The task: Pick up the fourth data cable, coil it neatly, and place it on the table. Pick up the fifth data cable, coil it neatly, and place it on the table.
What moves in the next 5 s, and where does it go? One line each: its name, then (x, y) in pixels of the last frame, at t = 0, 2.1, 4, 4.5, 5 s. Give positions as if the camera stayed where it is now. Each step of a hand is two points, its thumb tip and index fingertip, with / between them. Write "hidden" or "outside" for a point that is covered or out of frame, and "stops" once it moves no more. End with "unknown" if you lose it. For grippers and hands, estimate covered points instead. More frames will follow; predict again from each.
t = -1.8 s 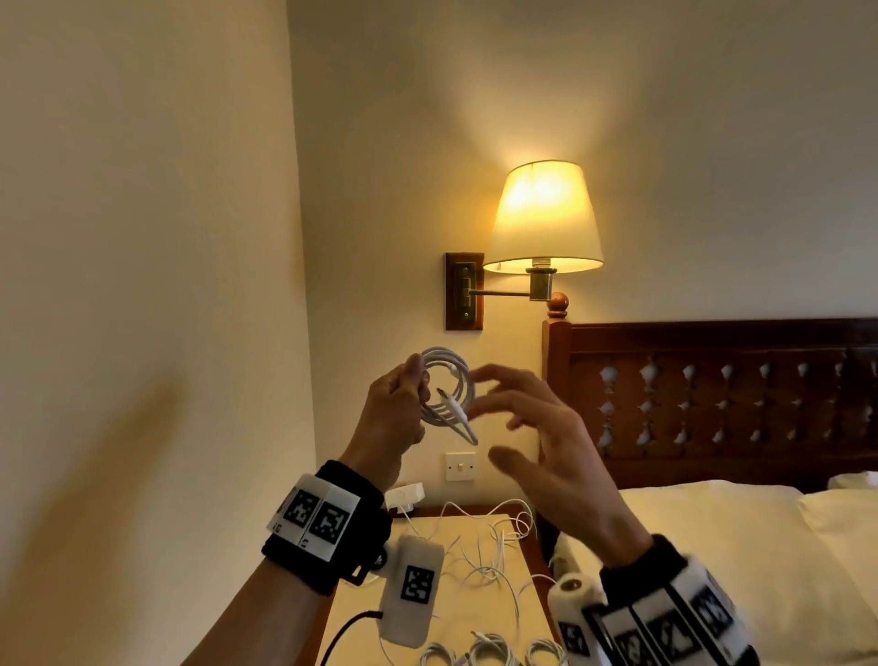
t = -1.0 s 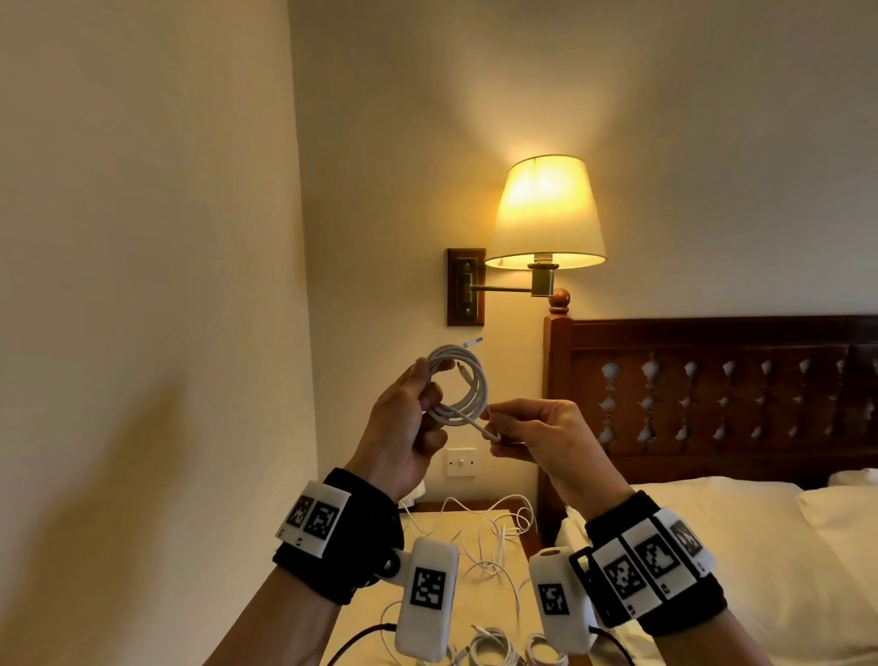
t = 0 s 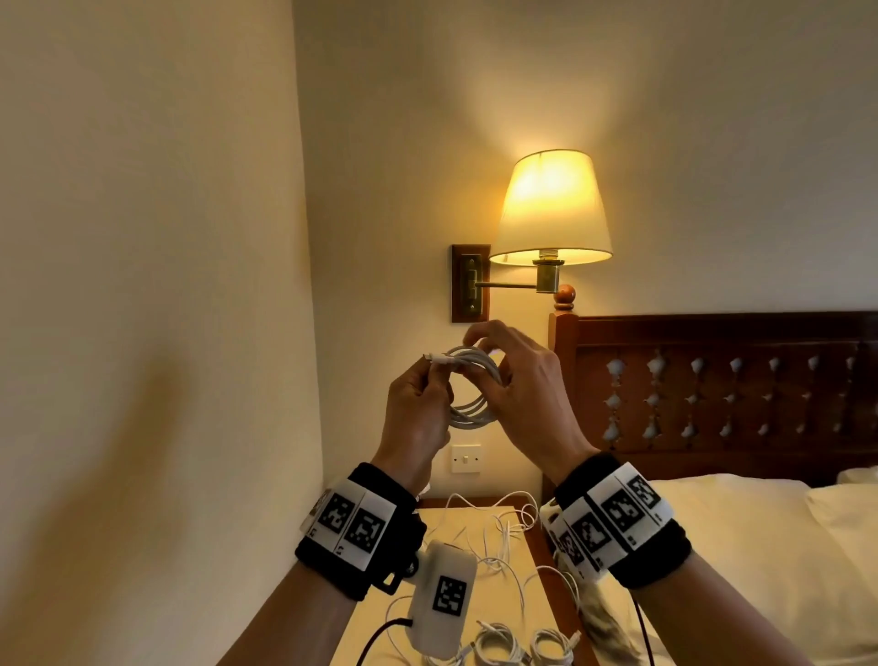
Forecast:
white data cable: (469, 387) hidden hidden (368, 650) (368, 650)
white data cable: (508, 577) (508, 577) hidden hidden (533, 373)

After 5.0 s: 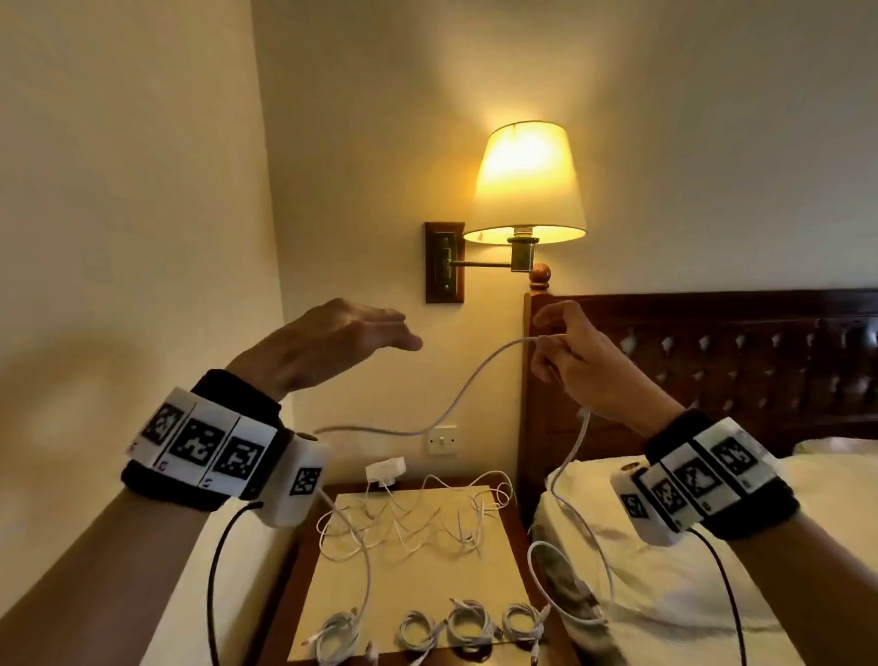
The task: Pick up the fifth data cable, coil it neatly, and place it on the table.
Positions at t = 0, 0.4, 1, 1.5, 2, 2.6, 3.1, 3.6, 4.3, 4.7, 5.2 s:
white data cable: (501, 352) (409, 301) (417, 315) (435, 337) (417, 310) (443, 364) (467, 349) (453, 364) (471, 371) (461, 376) (463, 371)
left hand: (425, 332)/(422, 322) (345, 282)/(349, 310) (402, 308)/(410, 339) (361, 320)/(360, 301) (386, 298)/(393, 320) (417, 433)/(420, 468) (458, 303)/(449, 338) (439, 320)/(432, 358) (489, 388)/(478, 433) (451, 333)/(441, 361) (415, 367)/(405, 410)
right hand: (538, 335)/(528, 327) (464, 312)/(480, 350) (426, 293)/(440, 337) (459, 306)/(463, 340) (460, 306)/(458, 342) (517, 286)/(500, 299) (474, 316)/(448, 348) (473, 320)/(460, 338) (461, 333)/(444, 362) (462, 331)/(440, 363) (484, 326)/(474, 332)

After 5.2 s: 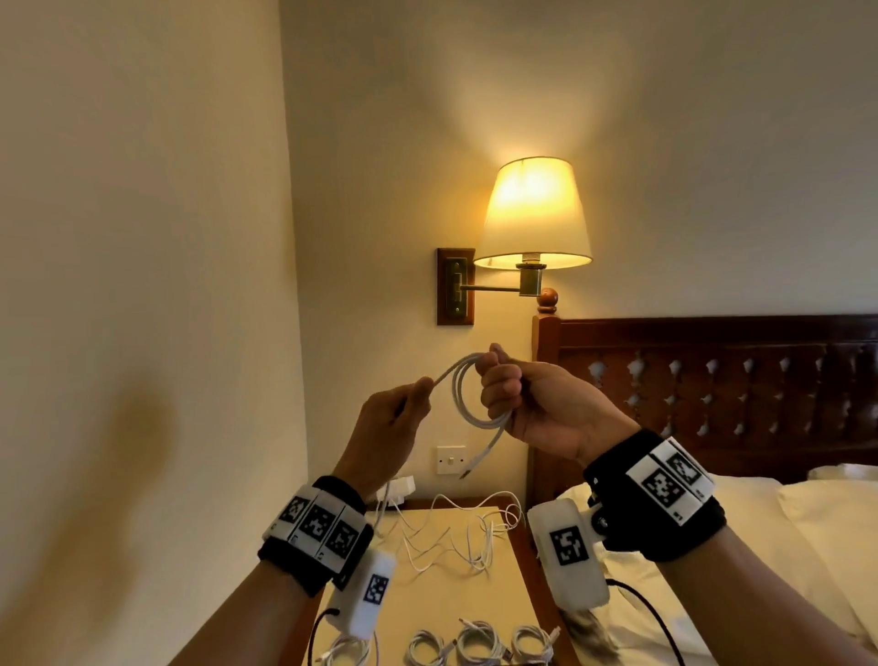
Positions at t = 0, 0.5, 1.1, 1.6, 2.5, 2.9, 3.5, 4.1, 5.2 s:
white data cable: (476, 390) (483, 389) (475, 406) (505, 363) (467, 409) (505, 360) (485, 405) (468, 397) (459, 390)
left hand: (431, 386)/(422, 426) (513, 430)/(491, 469) (467, 365)/(437, 391) (406, 428)/(409, 456) (460, 366)/(440, 380) (409, 413)/(407, 443) (479, 374)/(460, 378) (454, 352)/(462, 391) (435, 345)/(451, 382)
right hand: (495, 349)/(487, 354) (469, 339)/(454, 368) (470, 363)/(453, 391) (516, 319)/(513, 325) (475, 364)/(453, 388) (525, 326)/(515, 327) (471, 369)/(457, 403) (473, 348)/(468, 376) (458, 394)/(467, 391)

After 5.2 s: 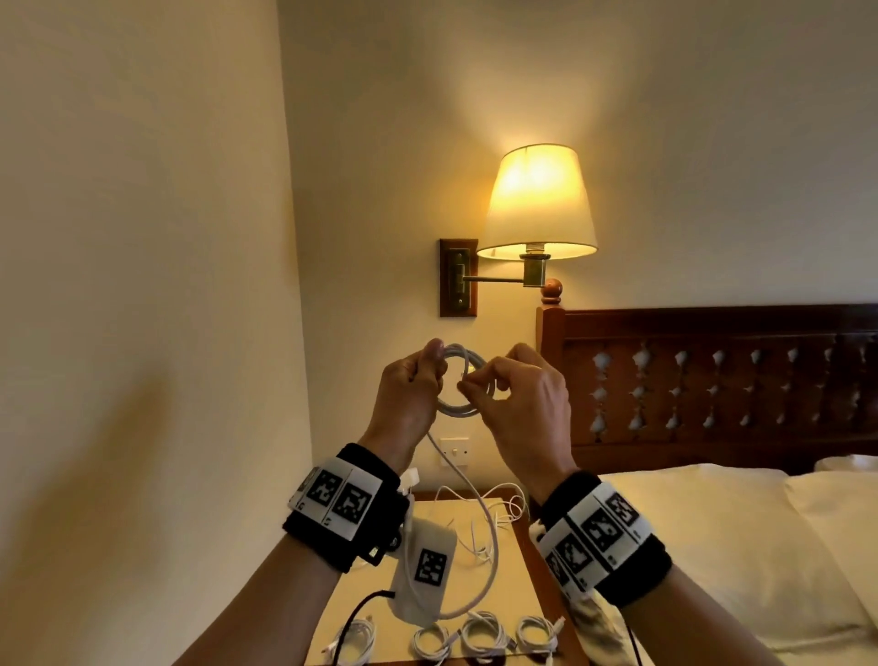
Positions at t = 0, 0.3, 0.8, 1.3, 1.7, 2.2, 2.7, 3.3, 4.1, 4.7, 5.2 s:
white data cable: (462, 382) (461, 379) (449, 378) (525, 346) (480, 367) (473, 395) (499, 370) (465, 374) (480, 365) (487, 363) (470, 369)
left hand: (438, 336)/(454, 373) (431, 337)/(450, 374) (423, 331)/(441, 368) (380, 386)/(392, 403) (475, 386)/(465, 416) (458, 357)/(447, 367) (412, 386)/(416, 385) (450, 353)/(471, 371) (454, 383)/(456, 385) (429, 328)/(443, 356) (450, 325)/(458, 361)
right hand: (461, 386)/(471, 383) (468, 374)/(484, 344) (483, 365)/(458, 390) (568, 326)/(555, 340) (494, 353)/(478, 373) (492, 356)/(481, 390) (528, 335)/(513, 360) (495, 342)/(481, 368) (508, 333)/(489, 358) (497, 320)/(490, 349) (485, 325)/(475, 317)

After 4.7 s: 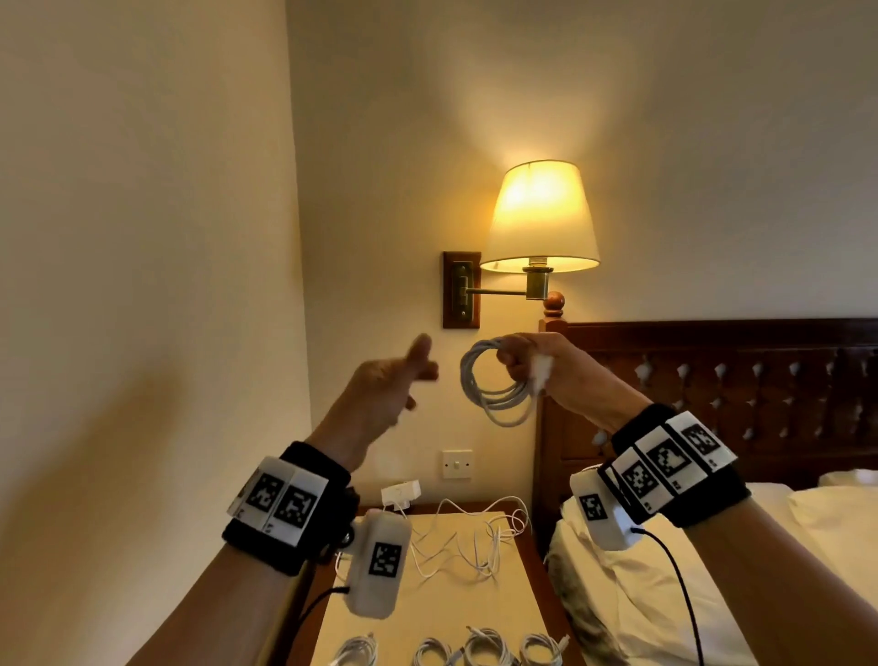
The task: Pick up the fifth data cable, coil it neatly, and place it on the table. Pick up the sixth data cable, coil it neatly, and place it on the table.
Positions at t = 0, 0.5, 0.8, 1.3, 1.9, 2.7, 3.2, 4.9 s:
white data cable: (495, 376) (478, 383) (462, 374) (457, 373) (463, 377) (472, 394) (481, 398) hidden
left hand: (439, 342)/(451, 370) (459, 339)/(466, 375) (433, 337)/(450, 370) (422, 342)/(447, 350) (431, 349)/(458, 357) (440, 363)/(464, 366) (467, 371)/(452, 347) unknown
right hand: (505, 334)/(498, 363) (494, 339)/(483, 331) (475, 407)/(467, 380) (501, 420)/(492, 421) (488, 421)/(481, 421) (475, 383)/(485, 356) (487, 376)/(484, 368) unknown

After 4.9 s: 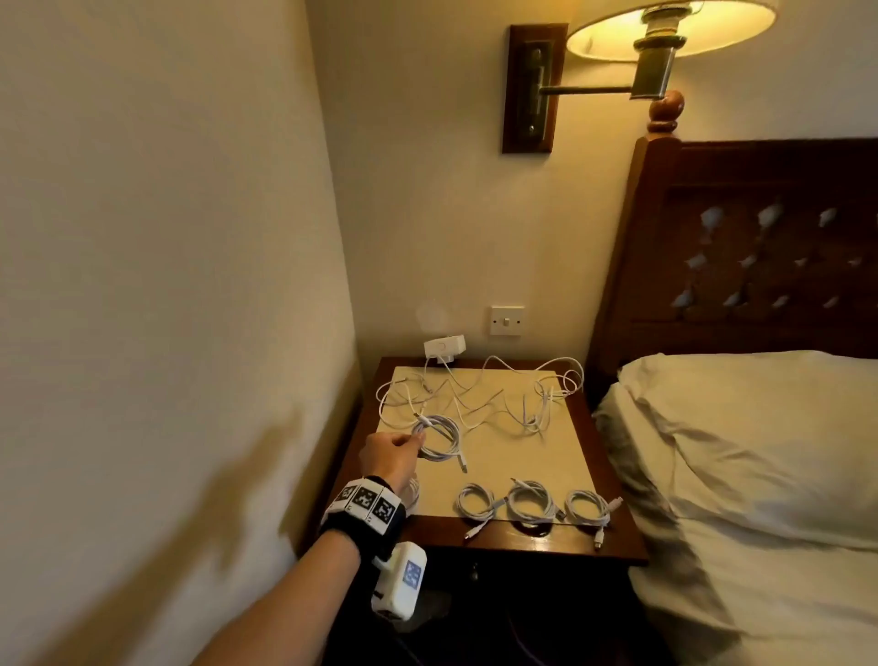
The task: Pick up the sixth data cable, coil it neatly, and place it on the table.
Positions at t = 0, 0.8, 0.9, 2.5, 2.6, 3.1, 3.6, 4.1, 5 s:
white data cable: (453, 395) (453, 395) (453, 395) hidden hidden (452, 217) (450, 315) (440, 276) (524, 189)

